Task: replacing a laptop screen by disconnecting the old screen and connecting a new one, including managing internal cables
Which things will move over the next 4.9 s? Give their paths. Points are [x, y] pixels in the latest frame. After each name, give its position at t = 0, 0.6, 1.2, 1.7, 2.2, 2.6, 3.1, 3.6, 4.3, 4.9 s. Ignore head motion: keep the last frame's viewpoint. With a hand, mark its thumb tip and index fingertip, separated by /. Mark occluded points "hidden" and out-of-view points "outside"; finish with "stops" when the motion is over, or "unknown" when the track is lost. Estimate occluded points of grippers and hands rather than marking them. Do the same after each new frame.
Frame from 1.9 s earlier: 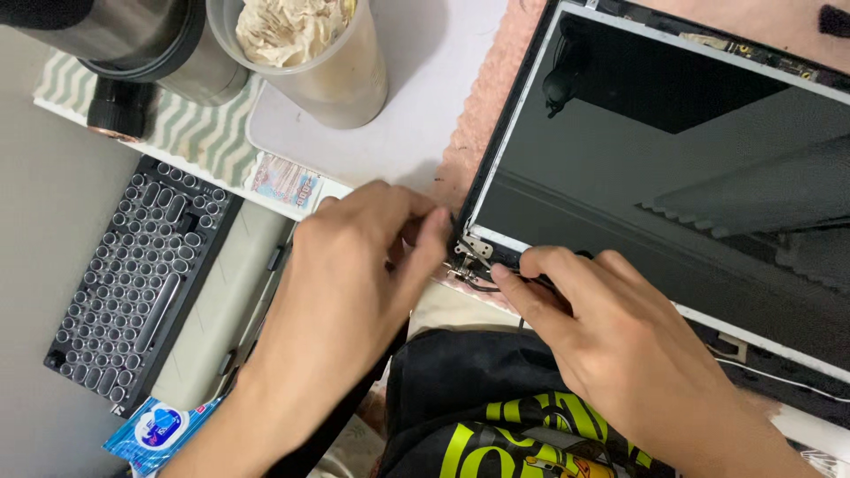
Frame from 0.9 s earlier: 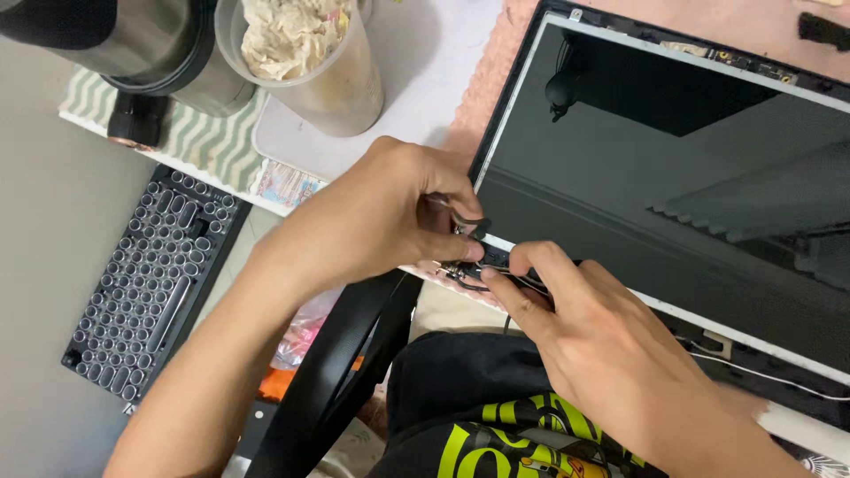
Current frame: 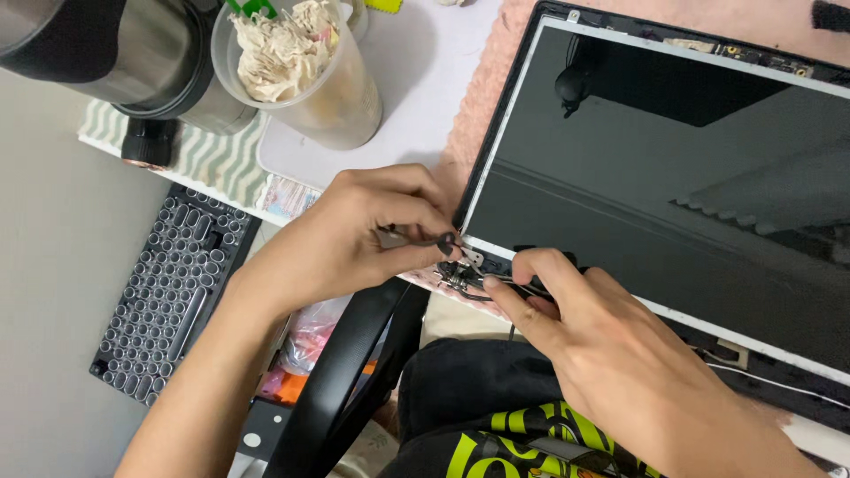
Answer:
display cable with yellow connector: [445, 243] [441, 244] [475, 292] [485, 311] [489, 322] [500, 309] [491, 316] [513, 302] [516, 283] [491, 271]
left hand: [448, 257]/[452, 250] [438, 258]/[444, 251] [454, 271]/[454, 278] [458, 284]/[455, 292] [415, 299]/[404, 287] [438, 313]/[438, 255] [449, 296]/[456, 263] [454, 293]/[458, 258] [465, 293]/[472, 244] [453, 298]/[455, 262]
right hand: [584, 334]/[487, 287] [538, 333]/[481, 285] [562, 348]/[485, 297] [504, 348]/[485, 279] [481, 306]/[475, 284] [490, 308]/[486, 264] [500, 299]/[479, 270] [518, 291]/[505, 268] [529, 282]/[497, 247] [486, 274]/[475, 255]

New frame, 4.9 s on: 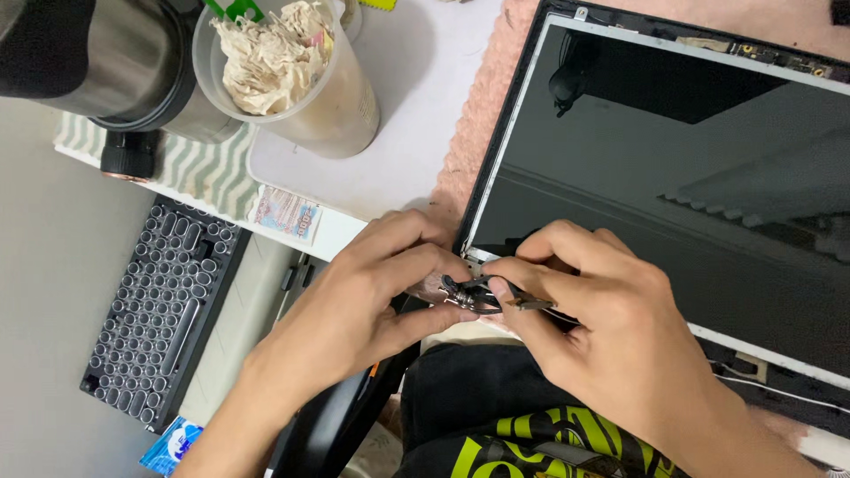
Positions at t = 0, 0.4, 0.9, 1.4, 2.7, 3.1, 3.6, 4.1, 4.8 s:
display cable with yellow connector: [505, 289] [517, 294] [541, 313] [545, 339] [571, 325] [587, 329] [619, 318] stops
thin black antenna wire: hidden [528, 338] [528, 338] [528, 338] [539, 339] [536, 348] [586, 372] [579, 379] [589, 386]
thin white antenna wire: [746, 382] [746, 382] [746, 382] [746, 382] [536, 310] [551, 324] [597, 344] [614, 349] [610, 356]
left hand: [466, 320]/[467, 281] [463, 311]/[472, 282] [469, 326]/[462, 288] [466, 325]/[465, 287] [480, 314]/[477, 307] [454, 319]/[485, 325] [470, 277]/[479, 300] [481, 285]/[495, 287] [474, 279]/[475, 296]
right hand: [499, 291]/[487, 272] [502, 302]/[483, 271] [540, 323]/[535, 315] [550, 344]/[542, 339] [575, 319]/[573, 328] [591, 324]/[586, 333] [623, 318]/[614, 333] stops

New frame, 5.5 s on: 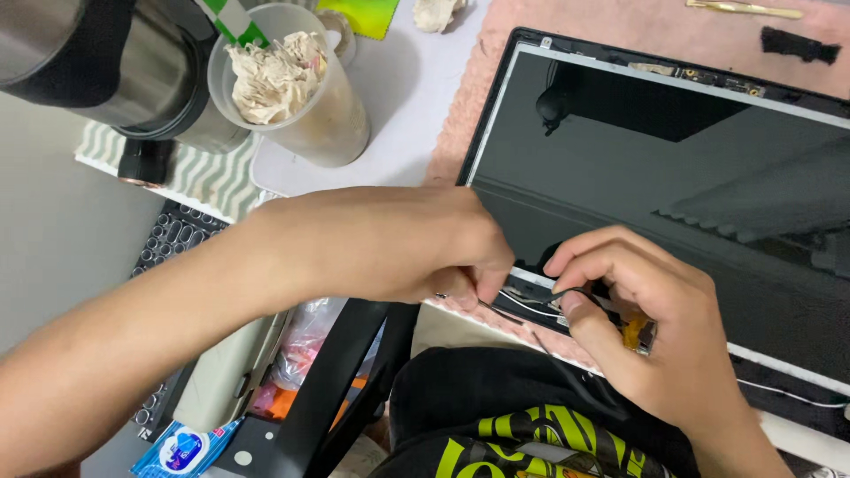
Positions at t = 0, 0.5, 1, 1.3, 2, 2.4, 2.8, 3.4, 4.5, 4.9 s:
display cable with yellow connector: [568, 292] [564, 286] [562, 285] [560, 281] [515, 275] [517, 259] [528, 262] [532, 247] [530, 239] [539, 234]
thin black antenna wire: [545, 348] [576, 354] [586, 350] [596, 358] [529, 348] [568, 360] [559, 360] [500, 335] [496, 406] [518, 412]
thin white antenna wire: [534, 309] [528, 308] [528, 308] [529, 302] [499, 298] [561, 326] [596, 339] [644, 337] [674, 349] [674, 348]
left hand: [448, 280]/[475, 304] [476, 285]/[483, 302] [458, 265]/[466, 277] [487, 246]/[503, 266] [474, 264]/[476, 264] [478, 267]/[483, 268] [474, 278]/[477, 276] [465, 344]/[486, 329] [510, 310]/[510, 294] [524, 306]/[521, 304]
right hand: [573, 296]/[564, 307] [570, 288]/[560, 301] [566, 287]/[558, 297] [568, 282]/[560, 291] [523, 285]/[509, 277] [529, 260]/[536, 236] [601, 243]/[587, 221] [689, 269]/[676, 242] outside outside

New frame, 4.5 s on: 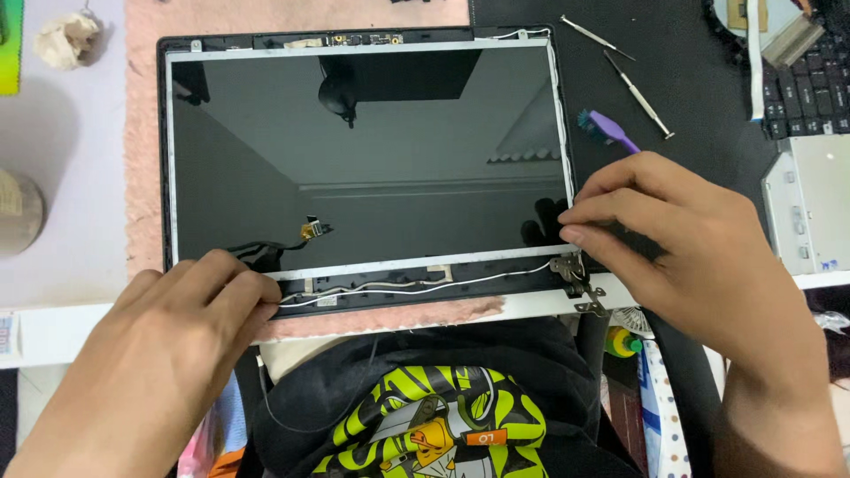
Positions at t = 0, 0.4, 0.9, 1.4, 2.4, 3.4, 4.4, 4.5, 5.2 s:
display cable with yellow connector: [259, 248] [251, 243] [242, 239] [221, 245] [239, 305] [206, 328] [191, 328] [185, 331] [228, 312]
thin black antenna wire: [286, 422] [284, 405] [210, 424] [145, 468] [146, 426] [148, 433] [66, 169] [85, 160] [108, 143]
thin white antenna wire: [432, 285] [420, 291] [393, 290] [384, 285] [382, 262] [379, 280] [373, 270] [371, 271] [374, 259]
left hand: [267, 324]/[268, 307] [266, 317]/[264, 316] [203, 332]/[243, 323] [199, 338]/[218, 348] [212, 308]/[201, 286] [156, 312]/[171, 302] [150, 302]/[133, 208] [164, 326]/[131, 218] [197, 322]/[196, 257]
right hand: [570, 233]/[565, 224] [538, 261]/[530, 249] [474, 295]/[477, 279] [481, 282]/[490, 283] [478, 281]/[486, 273] [373, 361]/[341, 346] [171, 29]/[183, 25] [196, 51]/[195, 36] [314, 217]/[304, 191]

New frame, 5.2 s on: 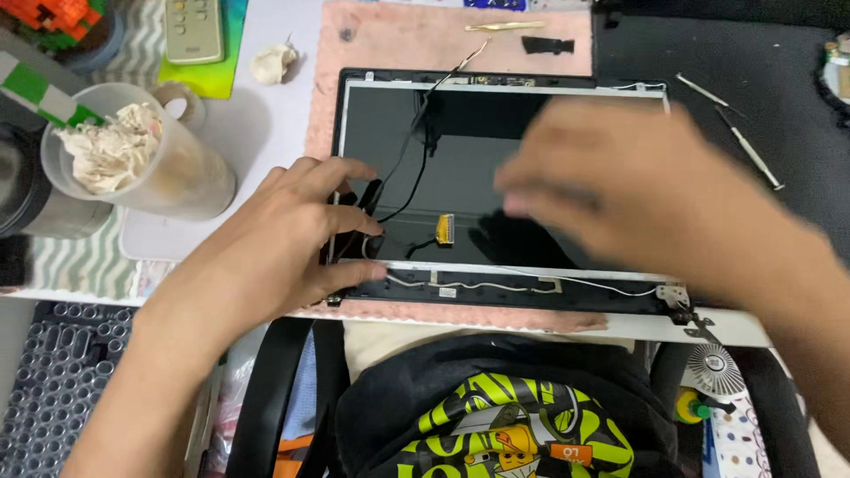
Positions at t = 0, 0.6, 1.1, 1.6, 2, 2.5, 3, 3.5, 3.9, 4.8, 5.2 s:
display cable with yellow connector: [398, 281] [366, 279] [376, 288] [401, 283] [395, 283] [416, 280] [416, 254] [421, 230] [399, 245] [425, 279] [424, 280]
thin black antenna wire: [414, 133] [388, 144] [388, 144] [388, 144] [389, 124] [454, 153] [475, 155] [434, 168] [383, 142] [476, 182] [476, 182]
thin white antenna wire: [525, 274] [525, 274] [525, 274] [525, 274] [525, 274] [524, 249] [527, 220] [425, 230] [445, 236] [511, 268] [514, 216]
left hand: [379, 284]/[380, 234] [350, 276]/[365, 266] [337, 267]/[361, 278] [370, 277]/[360, 282] [370, 272]/[361, 277] [394, 272]/[396, 272] [427, 221]/[421, 197] [399, 279]/[407, 258] [364, 236]/[414, 221] [386, 281]/[398, 286] [390, 288]/[393, 273]
right hand: [510, 207]/[503, 187] [387, 309]/[386, 279] [455, 323]/[433, 306] [575, 282]/[567, 271] [571, 303]/[558, 284] [584, 295]/[572, 278] [464, 304]/[466, 272] [427, 263]/[432, 262] [457, 280]/[437, 268] [569, 279]/[568, 276] [597, 241]/[583, 242]

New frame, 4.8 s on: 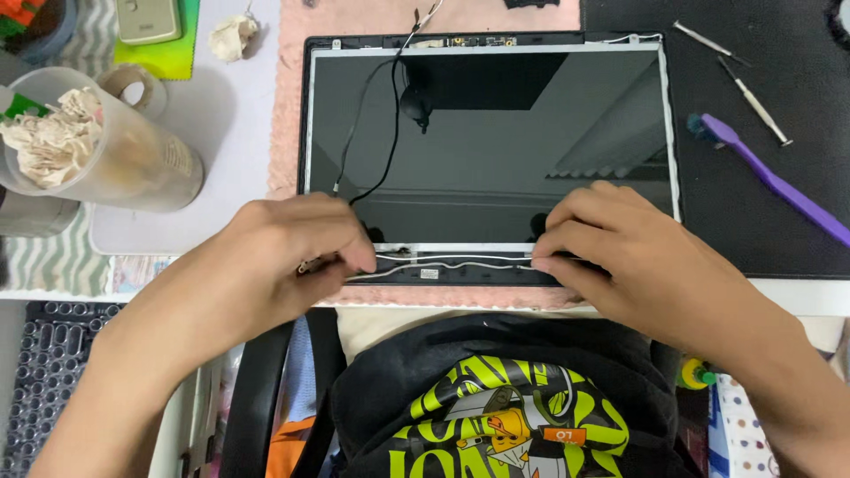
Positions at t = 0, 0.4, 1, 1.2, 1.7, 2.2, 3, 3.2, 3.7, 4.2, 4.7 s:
display cable with yellow connector: [385, 272] [385, 274] [389, 279] [382, 282] [394, 274] [410, 270] [419, 269] [464, 263] [509, 265] stops
thin white antenna wire: [478, 256] [480, 200] [489, 235] stops
left hand: [344, 276]/[355, 282] [347, 284]/[352, 267] [331, 320]/[364, 316] [368, 347]/[400, 313] [337, 295]/[342, 309] [403, 298]/[374, 300] [419, 321]/[402, 282] [461, 297]/[454, 271] [455, 265]/[460, 284] [454, 262]/[469, 276] [470, 260]/[464, 287]
right hand: [543, 265]/[542, 261] [573, 223]/[558, 224] [553, 273]/[547, 275] [550, 273]/[562, 284] [548, 257]/[555, 263] [548, 264]/[555, 262] [556, 276]/[544, 263] [558, 278]/[545, 262] [541, 271]/[549, 263] [541, 269]/[551, 260] [529, 274]/[536, 263]

